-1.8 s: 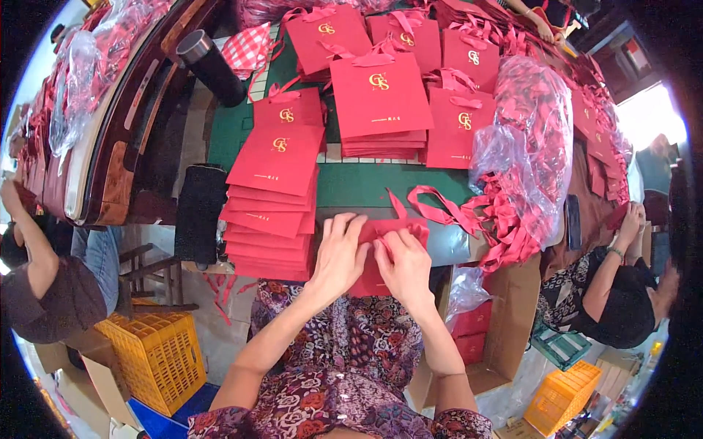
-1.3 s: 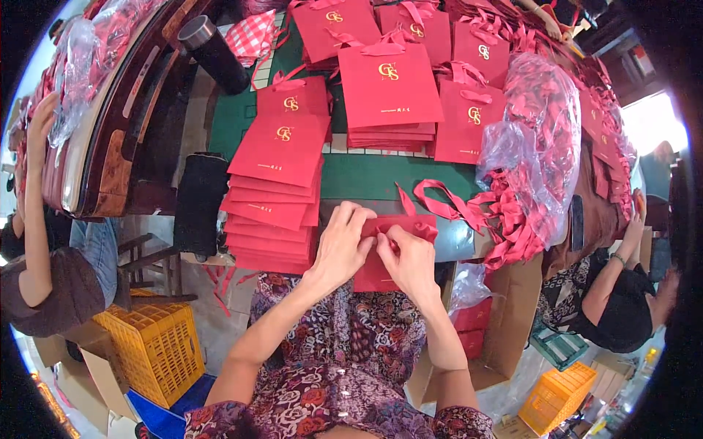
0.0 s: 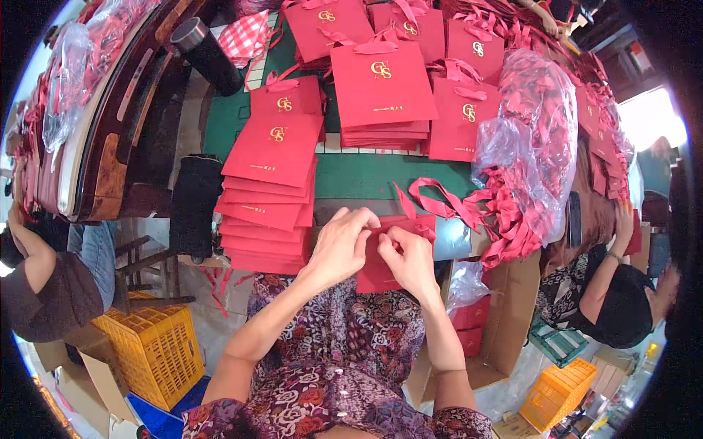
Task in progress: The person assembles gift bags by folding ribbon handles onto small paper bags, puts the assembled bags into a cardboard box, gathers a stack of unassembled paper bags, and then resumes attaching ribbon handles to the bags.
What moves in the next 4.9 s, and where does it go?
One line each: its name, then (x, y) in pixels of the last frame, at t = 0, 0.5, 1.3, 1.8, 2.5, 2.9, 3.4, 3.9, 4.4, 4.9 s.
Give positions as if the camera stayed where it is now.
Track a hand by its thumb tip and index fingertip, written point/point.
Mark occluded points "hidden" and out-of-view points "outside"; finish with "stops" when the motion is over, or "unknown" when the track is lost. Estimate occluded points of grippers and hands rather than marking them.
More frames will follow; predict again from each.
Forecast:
small red paper gift bag: (382, 254) (380, 255) (384, 268) (382, 269) (384, 277) (388, 297) (380, 268) (379, 271) (380, 271) (384, 266)
red ribbon handle: (417, 225) (415, 226) (414, 228) (395, 263) (389, 278) (390, 301) (388, 282) (390, 257) (392, 260) (396, 260)
left hand: (364, 232)/(370, 225) (361, 232)/(371, 225) (371, 236)/(377, 229) (386, 250)/(377, 238) (380, 255)/(375, 245) (380, 284)/(379, 275) (372, 246)/(372, 238) (377, 231)/(365, 220) (386, 220)/(375, 216) (389, 211)/(386, 212)
right hand: (380, 238)/(389, 247) (378, 244)/(389, 245) (382, 242)/(388, 247) (407, 233)/(407, 232) (385, 258)/(392, 248) (390, 270)/(389, 270) (384, 229)/(382, 231) (402, 205)/(407, 202) (397, 213)/(405, 211) (399, 214)/(398, 208)

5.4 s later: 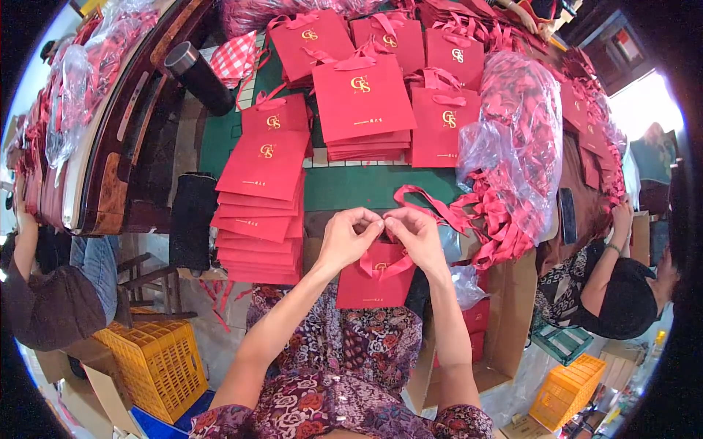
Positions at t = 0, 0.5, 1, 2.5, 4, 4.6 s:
small red paper gift bag: (376, 275) (377, 275) (346, 271) (368, 217) (353, 226) (369, 242)
red ribbon handle: (387, 269) (394, 260) (357, 244) (363, 177) (352, 174) (356, 174)
red ribbon handle: (424, 204) (424, 204) (424, 204) (426, 211) (392, 207) (398, 203)
left hand: (380, 223)/(377, 224) (369, 285)/(360, 244) (340, 276)/(335, 239) (357, 249)/(358, 215) (365, 262)/(373, 252) (369, 224)/(377, 202)
right hand: (387, 221)/(385, 217) (405, 204)/(400, 205) (401, 225)/(403, 212) (401, 228)/(402, 219) (399, 262)/(405, 250) (389, 241)/(391, 235)

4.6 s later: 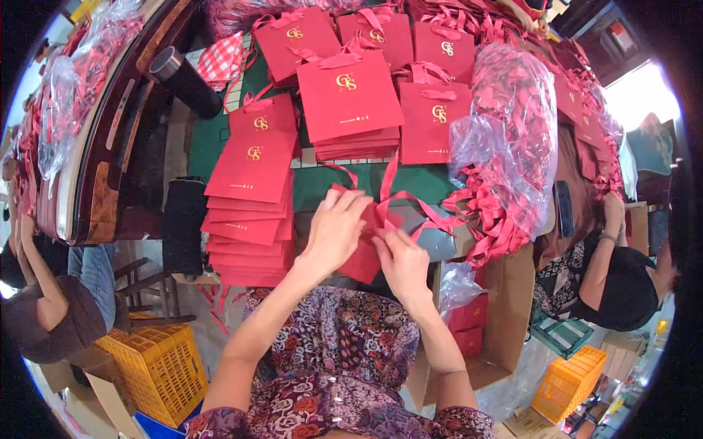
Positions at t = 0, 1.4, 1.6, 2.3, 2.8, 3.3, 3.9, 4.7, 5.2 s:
small red paper gift bag: (360, 241) (364, 260) (367, 263) (367, 268) (368, 264) (357, 262) (369, 246) (366, 238) (364, 246)
red ribbon handle: (345, 173) (341, 199) (341, 204) (347, 208) (354, 204) (342, 198) (340, 187) (346, 183) (346, 186)
red ribbon handle: (387, 203) (361, 200) (362, 203) (369, 213) (385, 227) (389, 230) (414, 233) (405, 214) (405, 215)
left hand: (360, 223)/(367, 201) (360, 238)/(367, 220) (361, 241)/(372, 225) (375, 252)/(371, 243) (374, 249)/(368, 243) (363, 234)/(355, 228) (374, 220)/(371, 208) (348, 239)/(348, 227) (347, 227)/(348, 210)
right hand: (381, 240)/(383, 234) (383, 234)/(390, 231) (382, 234)/(388, 230) (383, 238)/(385, 235) (396, 198)/(399, 199) (403, 234)/(393, 231) (446, 250)/(452, 247) (360, 245)/(366, 236) (365, 227)/(372, 224)

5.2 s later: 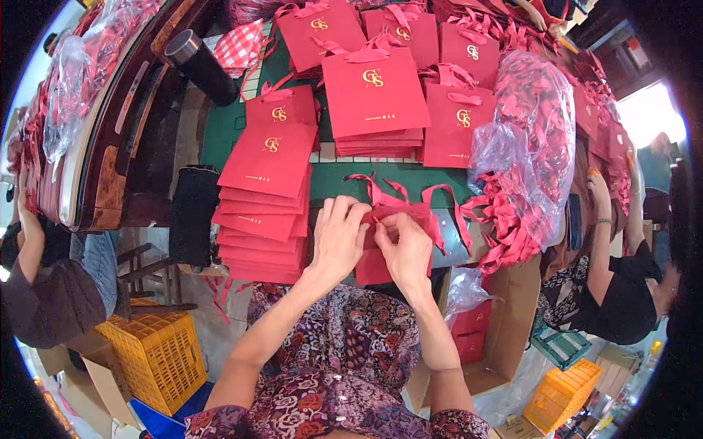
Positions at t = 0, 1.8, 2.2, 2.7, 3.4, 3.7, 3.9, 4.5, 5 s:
small red paper gift bag: (379, 246) (385, 256) (385, 256) (380, 259) (386, 259) (375, 283) (344, 268) (268, 102) (261, 125)
red ribbon handle: (365, 183) (371, 188) (371, 188) (372, 185) (386, 200) (386, 223) (357, 198) (285, 61) (292, 72)
red ribbon handle: (423, 217) (394, 255) (394, 255) (392, 257) (397, 244) (401, 236) (362, 235) (264, 73) (267, 94)
left hand: (363, 225)/(365, 208) (366, 219)/(361, 207) (367, 205)/(359, 195) (378, 214)/(373, 212) (374, 254)/(361, 221) (362, 274)/(353, 244) (328, 251)/(313, 215) (253, 86)/(244, 86) (252, 110)/(250, 103)
right hand: (381, 227)/(388, 225) (408, 186)/(408, 185) (402, 189)/(415, 197) (390, 206)/(389, 196) (415, 191)/(409, 191) (415, 186)/(411, 183) (423, 197)/(420, 188) (310, 218)/(311, 187) (314, 195)/(305, 179)

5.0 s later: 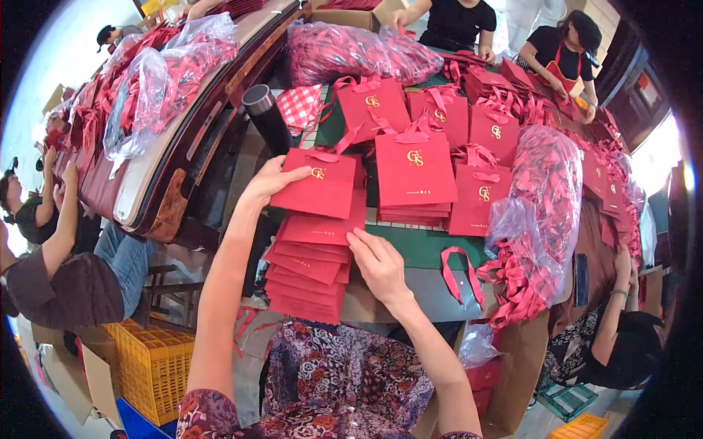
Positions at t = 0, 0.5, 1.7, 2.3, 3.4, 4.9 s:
small red paper gift bag: (315, 183) (335, 182) stops
small red paper gift bag: (324, 223) (398, 275) (396, 281) (404, 292) (403, 310) (397, 299)
red ribbon handle: (346, 140) (335, 146) stops
red ribbon handle: (323, 157) (339, 156) stops
red ribbon handle: (459, 261) (459, 261) (457, 290) (470, 295) (461, 289) (421, 303)
left hand: (310, 169)/(306, 162) (331, 174)/(306, 156) (427, 317)/(428, 309) (405, 282)/(407, 253) (402, 293)/(409, 281) (409, 279)/(404, 271)
right hand: (356, 250)/(352, 236) (426, 315)/(426, 309) (434, 315)/(436, 305) (427, 289)/(433, 285) (416, 286)/(423, 281) (419, 323)/(425, 326)

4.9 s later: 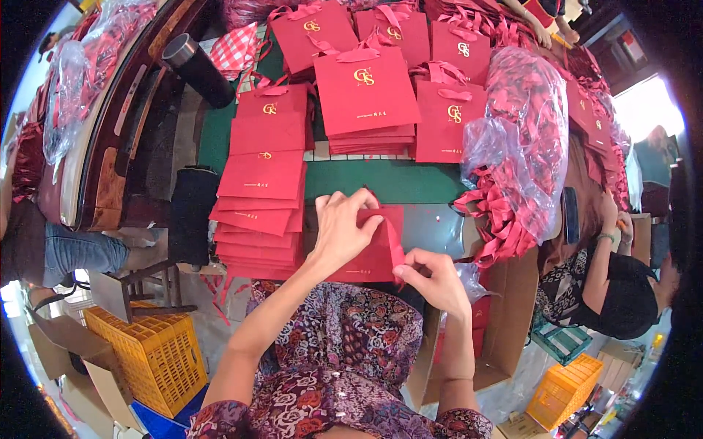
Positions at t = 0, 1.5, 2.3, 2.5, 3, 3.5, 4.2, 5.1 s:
small red paper gift bag: (368, 244) (365, 242) (369, 250) (368, 251) (375, 253) (380, 271) stops
red ribbon handle: (394, 247) (408, 220) (413, 223) (412, 223) (414, 225) (410, 275) (396, 260) (391, 254)
left hand: (380, 219)/(373, 211) (349, 265)/(347, 236) (349, 231)/(351, 220) (350, 231)/(350, 224) (363, 237)/(356, 228) (373, 249)/(372, 244) (367, 235)/(364, 229) (373, 218)/(369, 216)
right hand: (396, 269)/(404, 272) (372, 258)/(374, 249) (369, 237)/(375, 236) (366, 240)/(373, 238) (371, 248)/(379, 234) (381, 237)/(382, 234) (379, 198)/(382, 197) (386, 210)/(385, 206)

